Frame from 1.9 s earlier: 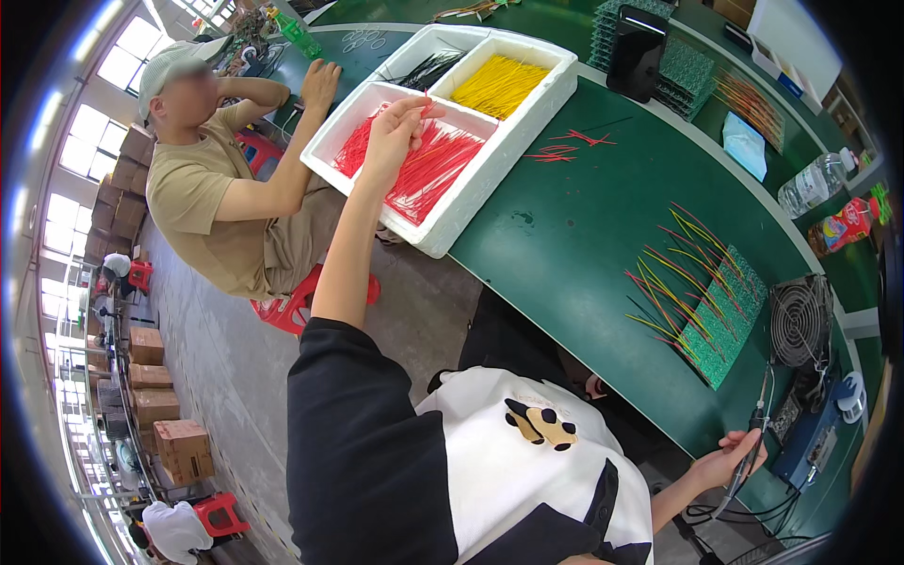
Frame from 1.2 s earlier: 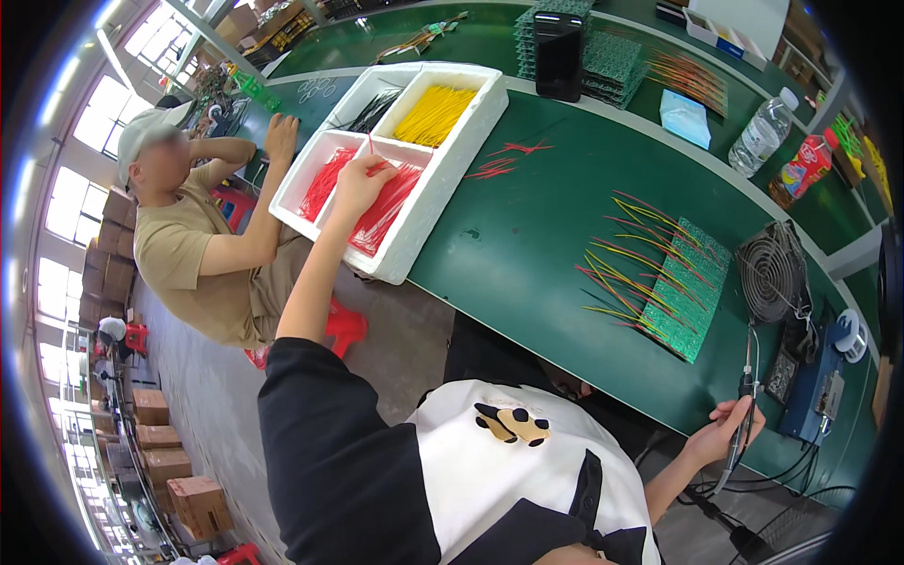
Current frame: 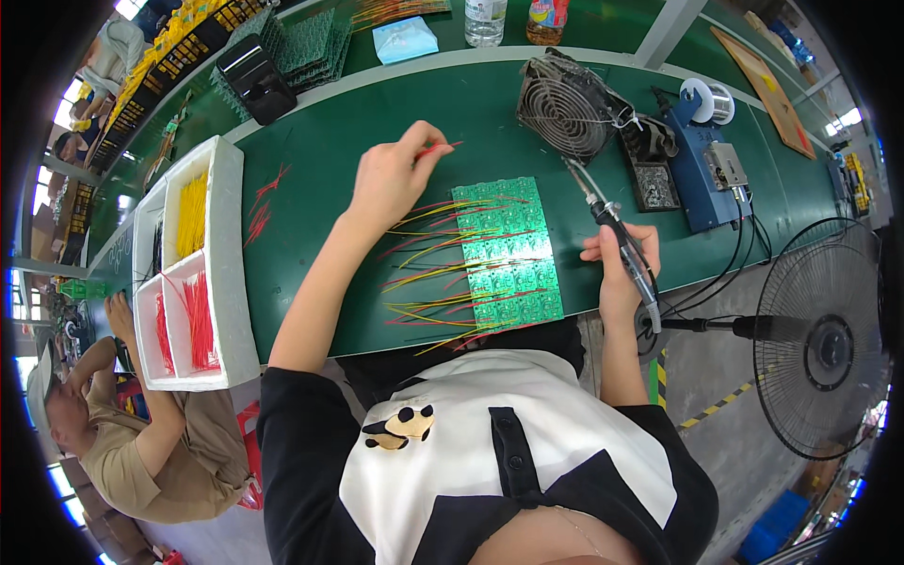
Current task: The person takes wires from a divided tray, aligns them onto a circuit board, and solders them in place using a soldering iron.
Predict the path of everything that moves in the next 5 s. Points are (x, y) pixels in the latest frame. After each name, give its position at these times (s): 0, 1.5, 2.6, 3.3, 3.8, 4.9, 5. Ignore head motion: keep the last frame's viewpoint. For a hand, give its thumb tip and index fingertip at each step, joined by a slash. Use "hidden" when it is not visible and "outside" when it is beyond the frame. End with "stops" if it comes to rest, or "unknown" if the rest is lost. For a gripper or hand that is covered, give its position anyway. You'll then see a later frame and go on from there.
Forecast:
soldering iron: (610, 222) (560, 233) (621, 220) (610, 205) (612, 202) (575, 225) (567, 226)
green circuit board with wires: (507, 253) (507, 253) (507, 253) (507, 253) (499, 226) stops
small bunch of red wires: (439, 147) (467, 202) (473, 205) (518, 303) (485, 232) (460, 193) (460, 197)
left hand: (444, 146)/(436, 142) (463, 206)/(462, 202) (464, 207)/(466, 203) (520, 339)/(515, 299) (485, 252)/(471, 235) (458, 197)/(459, 193) (461, 200)/(463, 192)
right hand: (602, 229)/(614, 227) (567, 235)/(581, 244) (632, 225)/(633, 236) (611, 211)/(621, 216) (613, 206)/(622, 213) (575, 234)/(591, 234) (571, 237)/(585, 238)

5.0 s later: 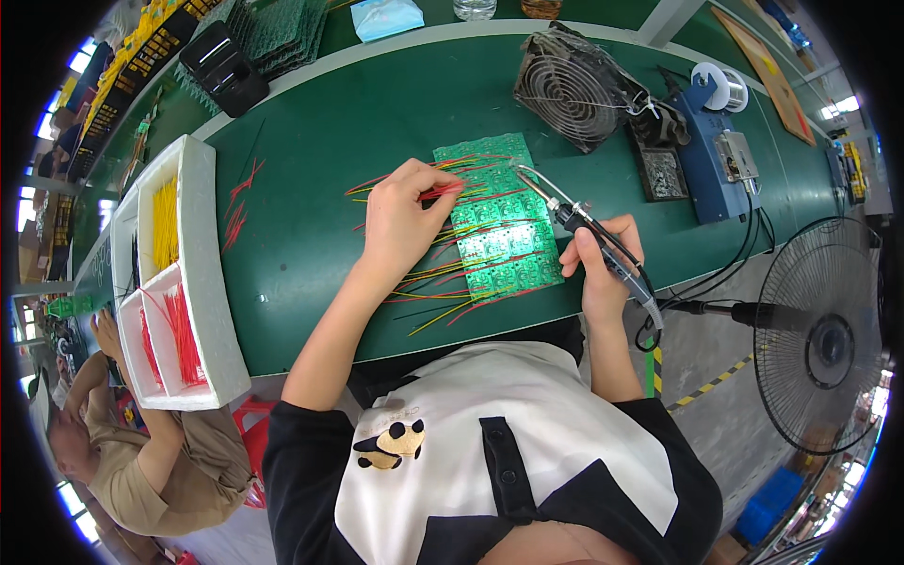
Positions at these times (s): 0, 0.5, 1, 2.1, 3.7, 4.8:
soldering iron: (572, 219) (557, 226) (557, 224) (630, 203) (598, 212) (562, 231)
green circuit board with wires: (497, 218) (497, 218) (497, 218) (499, 216) (491, 198) (491, 198)
small bunch of red wires: (452, 186) (454, 184) (453, 183) (512, 292) (449, 175) (463, 197)
left hand: (453, 190)/(456, 181) (453, 188)/(454, 178) (454, 188)/(454, 176) (505, 290)/(507, 274) (440, 185)/(438, 180) (461, 201)/(460, 193)
right hand: (577, 231)/(591, 231) (563, 234)/(577, 237) (564, 233)/(576, 235) (632, 207)/(639, 217) (601, 223)/(612, 225) (570, 239)/(587, 243)

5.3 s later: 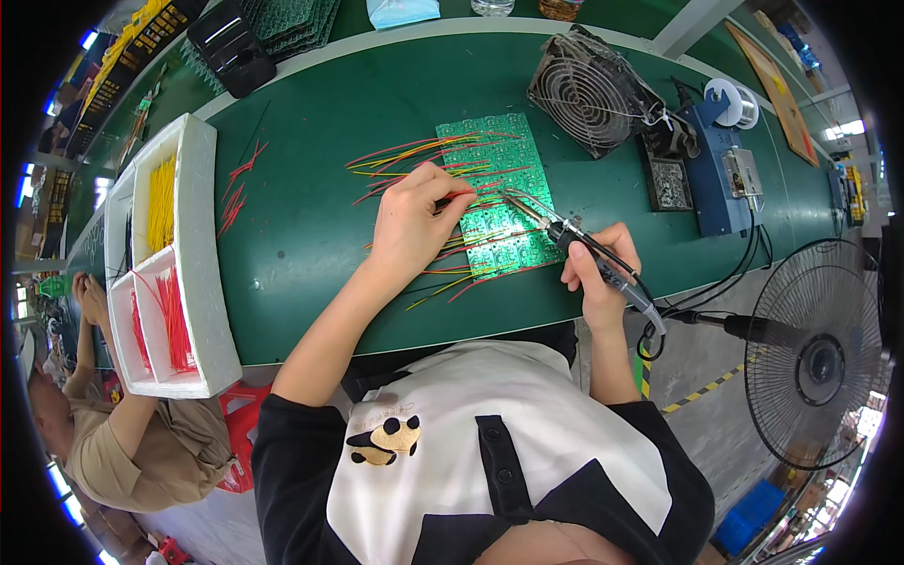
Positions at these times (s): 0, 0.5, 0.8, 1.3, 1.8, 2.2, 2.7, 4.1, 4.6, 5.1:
soldering iron: (564, 236) (638, 221) (638, 219) (638, 202) (625, 203) (609, 220) (582, 243) (574, 243) (567, 242) (566, 245)
green circuit board with wires: (499, 198) (499, 198) (499, 198) (503, 185) (498, 172) stops
small bunch of red wires: (472, 194) (475, 194) (475, 193) (520, 266) (476, 207) (465, 199) (467, 200) stops
left hand: (468, 197)/(467, 191) (466, 197)/(467, 188) (464, 193)/(465, 187) (508, 268)/(491, 262) (463, 215)/(460, 204) (455, 203)/(453, 200) (457, 210)/(451, 208) stops
right hand: (571, 244)/(587, 249) (651, 230)/(651, 239) (653, 229)/(654, 238) (640, 211)/(648, 218) (627, 209)/(635, 216) (617, 230)/(626, 235) (592, 252)/(604, 257) (583, 255)/(597, 257) (577, 251)/(590, 258) (575, 255)/(590, 260)

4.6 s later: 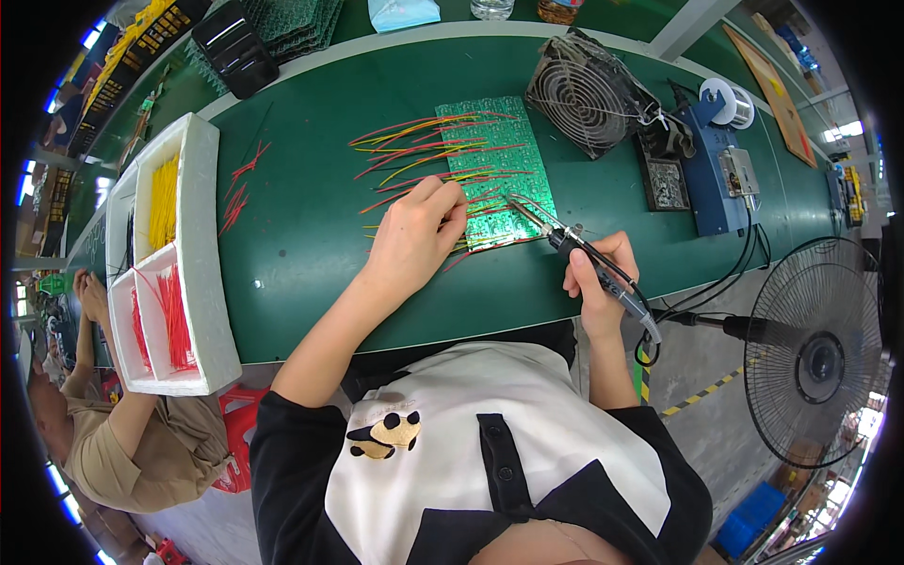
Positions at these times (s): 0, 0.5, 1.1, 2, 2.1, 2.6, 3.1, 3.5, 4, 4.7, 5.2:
soldering iron: (565, 242) (564, 245) (620, 219) (615, 220) (614, 221) (620, 223) (598, 250) (574, 279) (569, 287) (597, 275) (637, 222)
small bunch of red wires: (472, 201) (472, 202) (468, 203) (472, 241) (472, 242) (472, 233) (474, 233) (475, 235) (475, 234) (477, 234) hidden
left hand: (456, 211)/(452, 210) (457, 210)/(453, 208) (455, 208)/(454, 201) (459, 244)/(464, 237) (458, 245)/(464, 238) (449, 242)/(461, 233) (448, 242)/(464, 229) (450, 243)/(464, 232) (450, 243)/(464, 232) (451, 244)/(465, 231) (482, 272)/(478, 229)
right hand: (575, 250)/(588, 257) (573, 254)/(588, 259) (627, 230)/(633, 238) (616, 229)/(625, 232) (617, 231)/(625, 234) (626, 235)/(633, 239) (600, 264)/(614, 265) (579, 291)/(594, 292) (573, 295)/(588, 297) (610, 290)/(618, 290) (646, 232)/(651, 240)

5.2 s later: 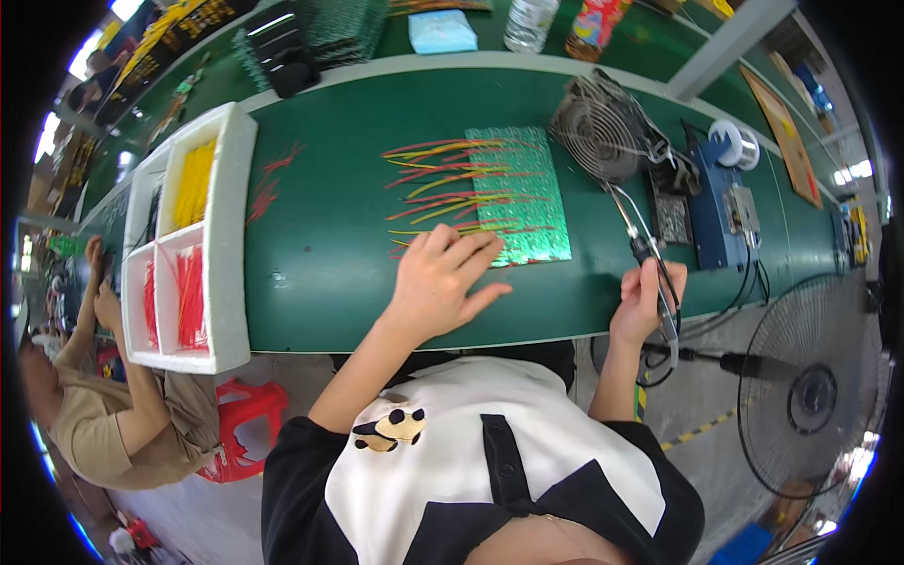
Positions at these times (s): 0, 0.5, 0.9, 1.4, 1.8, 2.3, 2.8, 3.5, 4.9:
soldering iron: (644, 250) (647, 250) (648, 238) (649, 236) (660, 241) (659, 234) (664, 242) (642, 246) (567, 223)
small bunch of black wires: hidden hidden hidden hidden (176, 171) (150, 173) (152, 178) (382, 141) (472, 184)
left hand: (498, 285)/(498, 245) (478, 301)/(479, 283) (453, 307)/(443, 261) (160, 190)/(159, 185) (177, 180)/(176, 182) (152, 174)/(150, 173) (145, 173)/(145, 170) (386, 148)/(390, 151) (471, 192)/(471, 183)
right hand: (652, 260)/(656, 268) (657, 257)/(654, 268) (656, 242)/(652, 260) (661, 240)/(656, 255) (671, 246)/(665, 264) (669, 240)/(665, 258) (674, 247)/(668, 263) (643, 250)/(646, 258) (569, 230)/(579, 238)

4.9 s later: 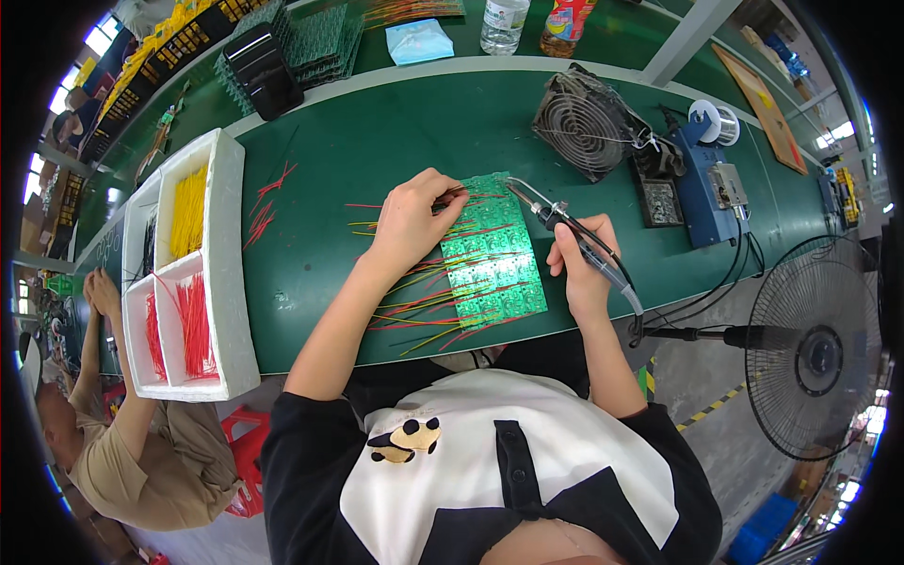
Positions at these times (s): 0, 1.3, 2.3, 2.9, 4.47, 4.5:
soldering iron: (557, 220) (546, 237) (616, 218) (606, 212) (554, 234) (552, 233)
small bunch of black wires: (460, 192) (466, 200) (433, 165) (419, 181) (467, 197) (467, 198)
left hand: (460, 200)/(459, 191) (463, 205)/(463, 198) (430, 169)/(434, 160) (439, 184)/(436, 185) (458, 201)/(464, 192) (458, 202)/(463, 194)
right hand: (559, 226)/(570, 233) (549, 241)/(564, 246) (620, 222)/(626, 232) (609, 217)/(616, 225) (555, 241)/(568, 243) (554, 241)/(567, 242)

